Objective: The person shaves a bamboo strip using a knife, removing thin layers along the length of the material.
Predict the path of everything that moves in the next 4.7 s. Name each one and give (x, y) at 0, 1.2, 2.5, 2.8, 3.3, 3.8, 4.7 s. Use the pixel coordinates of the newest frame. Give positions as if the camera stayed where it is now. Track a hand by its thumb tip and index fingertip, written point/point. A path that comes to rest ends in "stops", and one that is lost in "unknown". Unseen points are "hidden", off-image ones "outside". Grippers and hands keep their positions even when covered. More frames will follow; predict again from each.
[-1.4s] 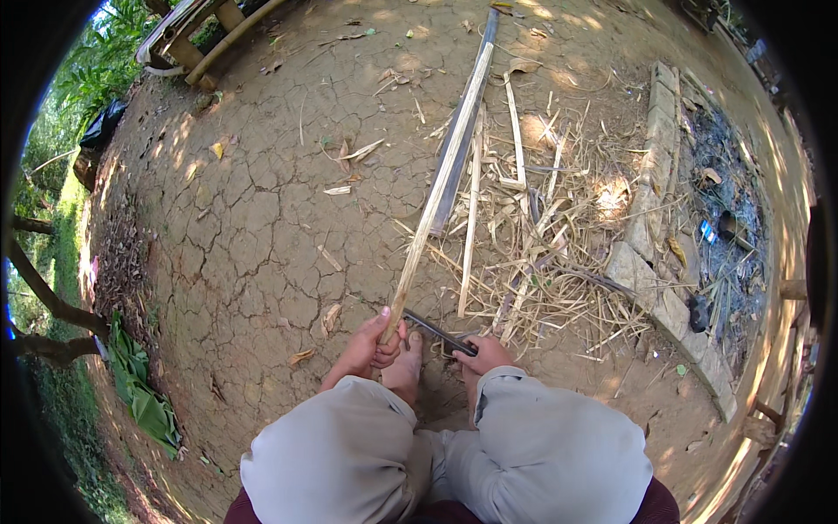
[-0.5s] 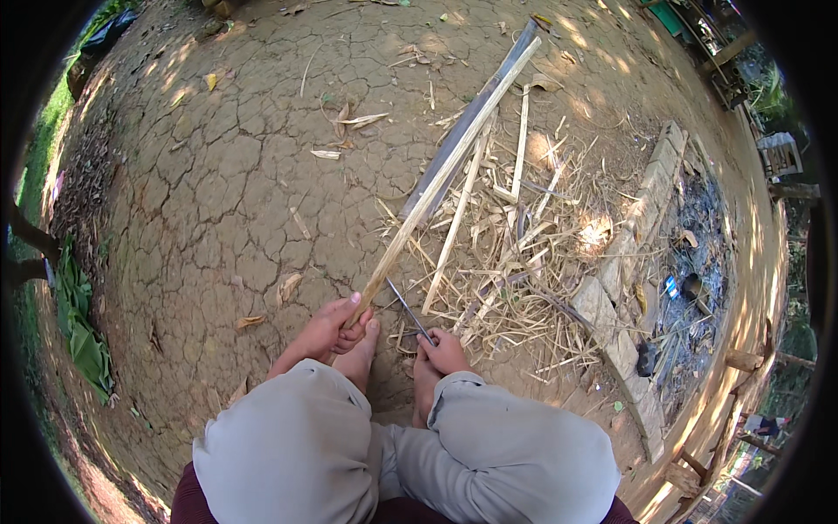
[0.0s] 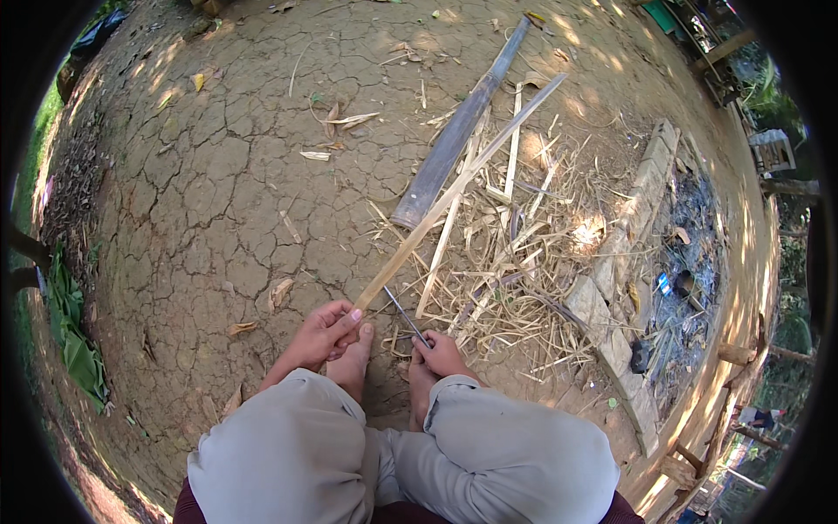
long thin bamboo strip: (448, 196) (418, 199) (413, 171) (437, 204) (460, 232) (463, 227) (442, 227)
machete with red-tipped handle: (412, 326) (411, 322) (437, 288) (391, 274) (376, 290) (455, 260) (616, 198)
left hand: (357, 312)/(358, 323) (339, 293)/(360, 306) (361, 231)/(372, 229) (379, 251)/(387, 257) (396, 291)/(403, 288) (390, 284)/(395, 303) (364, 289)/(369, 311)
right hand: (415, 340)/(419, 344) (414, 339)/(419, 346) (441, 317)/(437, 323) (411, 309)/(434, 286) (392, 324)/(433, 294) (459, 295)/(491, 291) (605, 229)/(582, 254)

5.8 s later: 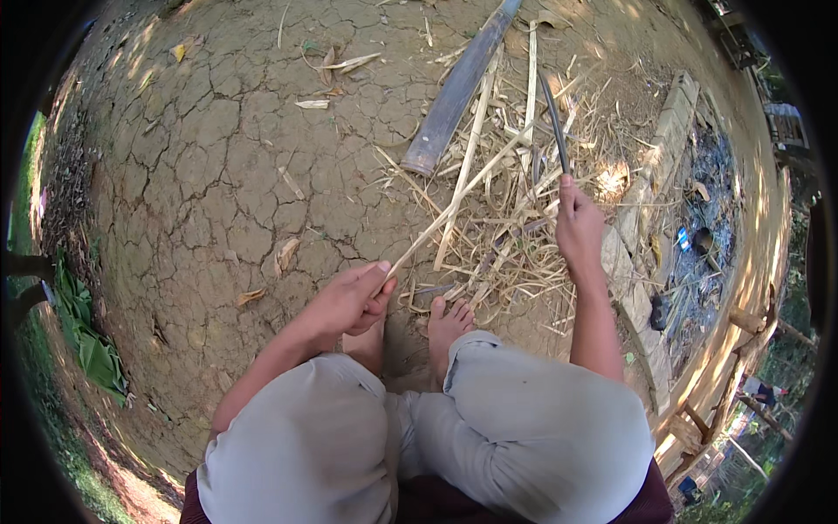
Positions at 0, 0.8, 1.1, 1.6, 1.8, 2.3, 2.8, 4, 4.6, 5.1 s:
long thin bamboo strip: (446, 214) (470, 190) (450, 192) (443, 201) (454, 157) (486, 187) (484, 187) (469, 183) (450, 155) (474, 166)
machete with red-tipped handle: (559, 141) (541, 159) (421, 242) (509, 170) (652, 181) (445, 212) (556, 160) (506, 151) (489, 191) (393, 271)
left hand: (385, 260)/(384, 290) (386, 287)/(380, 299) (376, 269)/(364, 276) (360, 276)/(344, 282) (362, 272)/(347, 276) (379, 281)/(370, 287) (384, 279)/(375, 299) (368, 288)/(356, 309) (373, 260)/(376, 279) (388, 265)/(387, 290)
right hand: (556, 177)/(556, 212) (543, 190)/(554, 214) (453, 252)/(484, 244) (552, 182)/(560, 198) (638, 188)/(626, 213) (474, 232)/(500, 236) (552, 200)/(546, 222) (513, 186)/(525, 203) (493, 235)/(496, 250) (420, 277)/(453, 262)

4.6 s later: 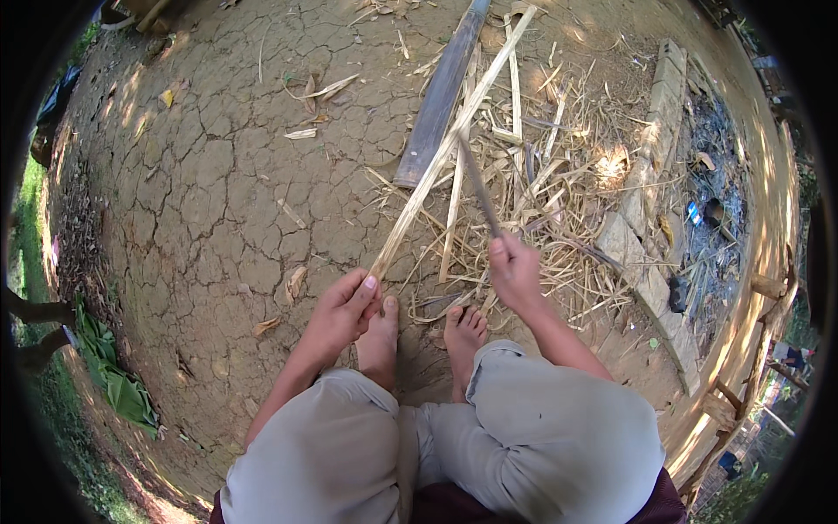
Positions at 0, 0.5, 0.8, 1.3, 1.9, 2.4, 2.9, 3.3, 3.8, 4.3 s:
long thin bamboo strip: (435, 168) (458, 176) (453, 188) (460, 193) (444, 184) (422, 195) stops
machete with red-tipped handle: (482, 196) (395, 288) (416, 246) (415, 262) (489, 241) (440, 289) stops
left hand: (373, 280)/(379, 299) (387, 284)/(390, 308) (383, 293)/(381, 321) (375, 303)/(370, 334) (376, 288)/(381, 310) (366, 292)/(368, 308) (364, 286)/(363, 297) stops
right hand: (490, 241)/(497, 255) (421, 291)/(454, 273) (439, 276)/(467, 267) (461, 237)/(492, 229) (486, 263)/(483, 281) (450, 312)/(461, 314) stops

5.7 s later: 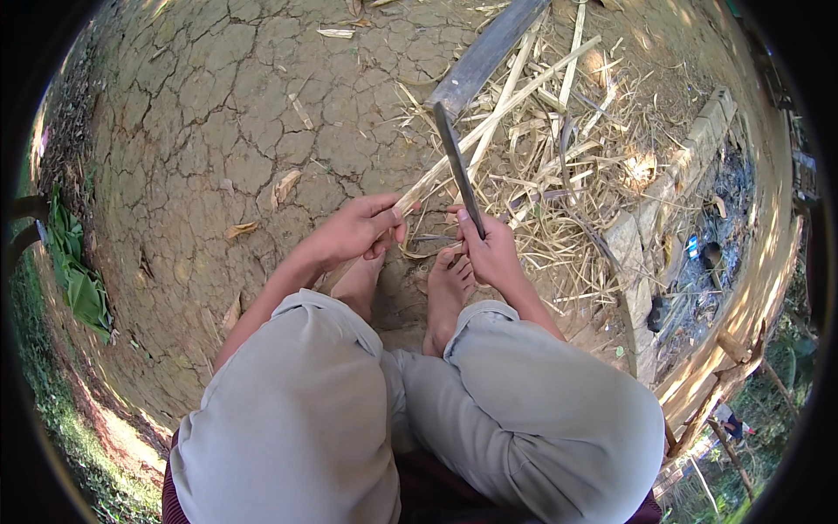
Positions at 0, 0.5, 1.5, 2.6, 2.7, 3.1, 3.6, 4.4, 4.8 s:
long thin bamboo strip: (473, 138) (438, 134) (415, 100) (417, 105) (427, 105) (485, 158) (478, 171) (446, 146) (471, 166)
machete with red-tipped handle: (462, 181) (468, 175) (448, 196) (483, 181) (506, 164) (533, 143) (499, 150) (531, 150) (397, 197)
left hand: (398, 213)/(415, 217) (389, 192)/(395, 173) (367, 178)/(371, 156) (356, 203)/(354, 221) (360, 211)/(356, 232) (382, 252)/(366, 265) (438, 204)/(431, 221) (414, 183)/(424, 189) (426, 217)/(428, 222)
right hand: (461, 218)/(452, 214) (468, 215)/(463, 203) (456, 239)/(456, 222) (469, 216)/(471, 214) (478, 195)/(485, 190) (494, 147)/(505, 144) (465, 164)/(475, 157) (513, 203)/(508, 181) (420, 230)/(455, 214)

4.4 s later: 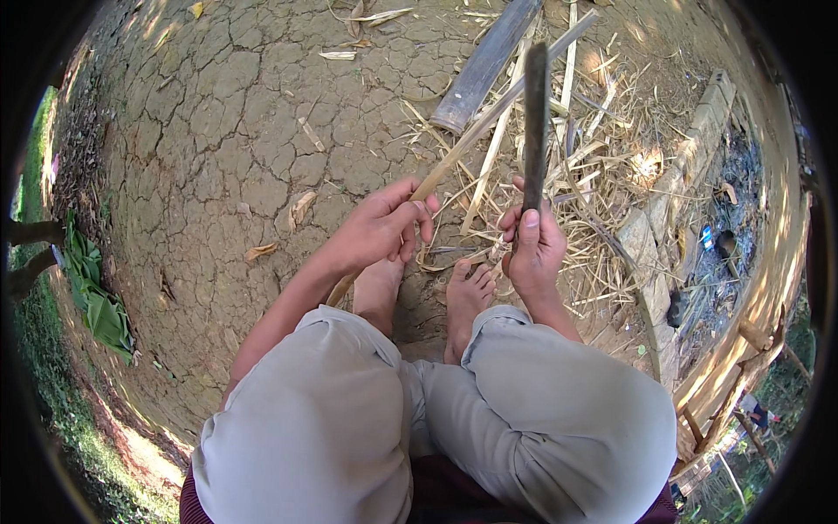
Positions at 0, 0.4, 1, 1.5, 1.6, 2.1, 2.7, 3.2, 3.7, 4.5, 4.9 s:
long thin bamboo strip: (452, 160) (478, 177) (468, 183) (464, 205) (460, 198) (467, 196) (446, 226) (463, 183) (468, 185) (463, 240) (457, 217)
machete with red-tipped handle: (534, 157) (409, 212) (427, 212) (548, 143) (475, 167) (413, 208) (591, 160) (451, 197) (414, 220) (577, 160) (517, 167)
left hand: (424, 198)/(434, 204) (438, 230)/(440, 235) (429, 233)/(429, 245) (427, 241)/(428, 255) (432, 236)/(433, 252) (430, 239)/(431, 239) (416, 246)/(409, 265) (424, 225)/(433, 227) (426, 231)/(436, 234) (408, 253)/(408, 265) (433, 245)/(440, 259)
right hand: (521, 210)/(515, 190) (433, 243)/(466, 225) (441, 242)/(480, 233) (546, 184)/(543, 218) (493, 206)/(508, 229) (425, 243)/(468, 241) (575, 182)/(565, 221) (463, 228)/(486, 240) (431, 250)/(470, 240) (532, 207)/(546, 226) (520, 202)/(524, 226)

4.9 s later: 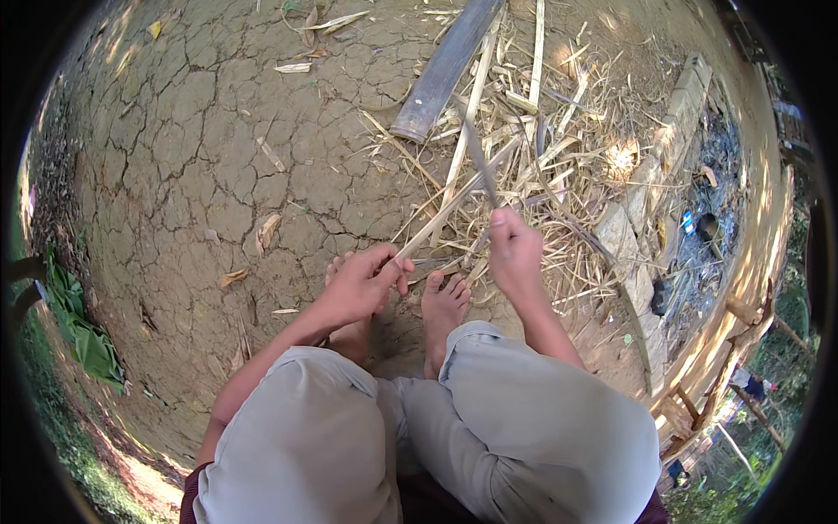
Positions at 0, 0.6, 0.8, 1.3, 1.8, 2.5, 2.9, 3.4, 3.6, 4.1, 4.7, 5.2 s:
long thin bamboo strip: (424, 232) (419, 216) (435, 211) (398, 220) (426, 206) (405, 216) (416, 195) (432, 204) (432, 210) (420, 226) (418, 203) (404, 205)
machete with red-tipped handle: (484, 174) (371, 245) (388, 235) (491, 167) (388, 234) (481, 162) (368, 224) (400, 227) (403, 234) (577, 178) (366, 233) (442, 165)
left hand: (401, 264)/(411, 277) (383, 267)/(389, 260) (399, 260)/(398, 266) (382, 259)/(385, 274) (385, 259)/(389, 278) (383, 243)/(397, 246) (384, 248)/(395, 253) (405, 252)/(401, 259) (406, 255)/(397, 265) (394, 249)/(401, 270) (385, 255)/(387, 270) (385, 229)/(399, 248)
right hand: (490, 212)/(496, 235) (390, 271)/(433, 256) (404, 264)/(447, 252) (499, 206)/(503, 229) (404, 264)/(450, 249) (493, 198)/(496, 225) (391, 256)/(433, 239) (414, 258)/(459, 244) (421, 259)/(468, 243) (588, 189)/(568, 221) (391, 262)/(433, 242) (463, 214)/(470, 232)

